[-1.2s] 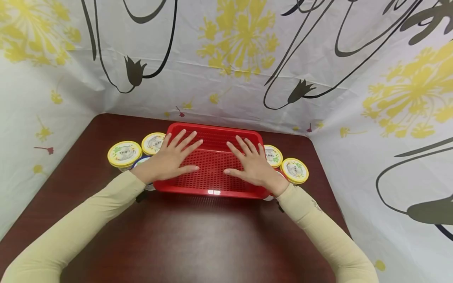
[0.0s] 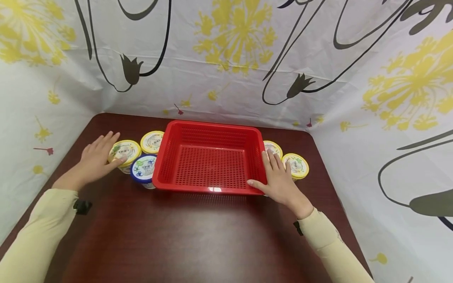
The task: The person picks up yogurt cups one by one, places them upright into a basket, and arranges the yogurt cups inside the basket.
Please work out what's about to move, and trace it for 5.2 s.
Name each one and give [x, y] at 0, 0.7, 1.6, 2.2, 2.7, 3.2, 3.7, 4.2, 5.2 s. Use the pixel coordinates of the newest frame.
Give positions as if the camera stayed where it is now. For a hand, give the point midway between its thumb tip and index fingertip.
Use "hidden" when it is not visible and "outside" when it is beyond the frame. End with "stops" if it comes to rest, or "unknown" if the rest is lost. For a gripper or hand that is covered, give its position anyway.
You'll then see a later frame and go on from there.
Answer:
yellow-lidded yogurt cup: [125, 154] [126, 154] [122, 149] [133, 131] [150, 125] [170, 125] [182, 131] [187, 137] [189, 143]
left hand: [127, 146] [130, 152] [125, 142] [137, 123] [155, 114] [176, 116] [188, 125] [194, 133] [196, 139]

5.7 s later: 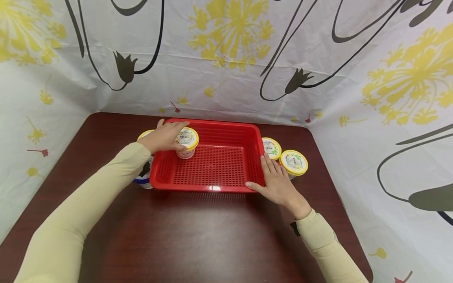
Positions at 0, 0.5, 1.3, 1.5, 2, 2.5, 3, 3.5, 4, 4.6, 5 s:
yellow-lidded yogurt cup: [147, 137] [147, 137] [147, 137] [147, 137] [147, 137] [147, 140] [147, 140] [143, 139] [136, 133] [140, 123] [147, 120]
left hand: [191, 136] [177, 126] [153, 129] [153, 133] [156, 139] [159, 139] [158, 139] [151, 136] [144, 126] [151, 114] [161, 111]

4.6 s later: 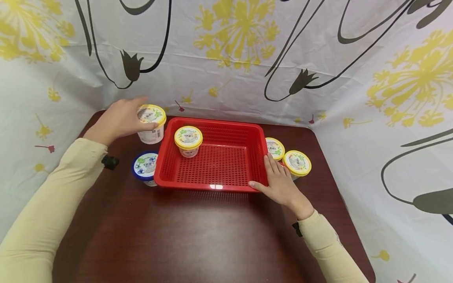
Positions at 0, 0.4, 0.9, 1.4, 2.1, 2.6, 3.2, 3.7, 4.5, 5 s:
yellow-lidded yogurt cup: [151, 123] [159, 119] [179, 116] [200, 118] [217, 128] [219, 135] [219, 141] [217, 143] stops
left hand: [157, 113] [167, 110] [187, 110] [208, 113] [226, 123] [228, 131] [229, 137] [228, 139] [227, 140] [220, 128]

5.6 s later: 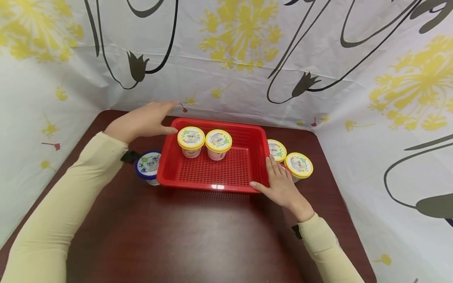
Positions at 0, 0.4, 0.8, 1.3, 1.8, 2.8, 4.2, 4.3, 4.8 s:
blue-lidded yogurt cup: [149, 167] [149, 167] [149, 167] [150, 167] [148, 167] [136, 151] [141, 137] [141, 136] [145, 133]
left hand: [183, 118] [157, 131] [150, 155] [154, 166] [151, 164] [138, 143] [143, 129] [143, 128] [146, 126]

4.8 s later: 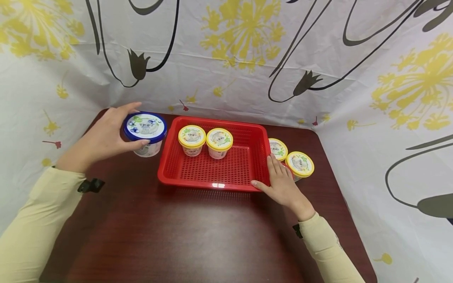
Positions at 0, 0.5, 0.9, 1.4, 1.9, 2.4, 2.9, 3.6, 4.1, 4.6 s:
blue-lidded yogurt cup: [146, 132] [152, 133] [157, 133] [165, 134] [171, 137] [176, 140] [181, 143] [184, 147] [185, 151] [186, 152]
left hand: [147, 125] [154, 127] [158, 128] [166, 130] [173, 132] [179, 136] [184, 140] [186, 144] [188, 147] [189, 150]

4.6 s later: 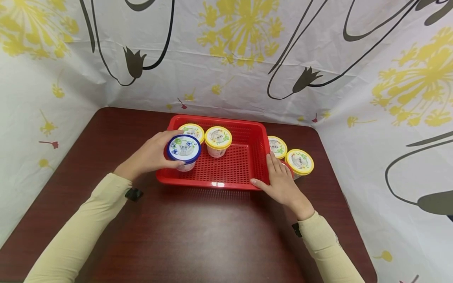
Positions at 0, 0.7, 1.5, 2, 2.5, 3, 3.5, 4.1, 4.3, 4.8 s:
blue-lidded yogurt cup: [184, 152] [185, 155] [185, 159] stops
left hand: [187, 149] [188, 153] [189, 156] [189, 157] [189, 158] [190, 159] [190, 159] [189, 158] [186, 155] [175, 148]

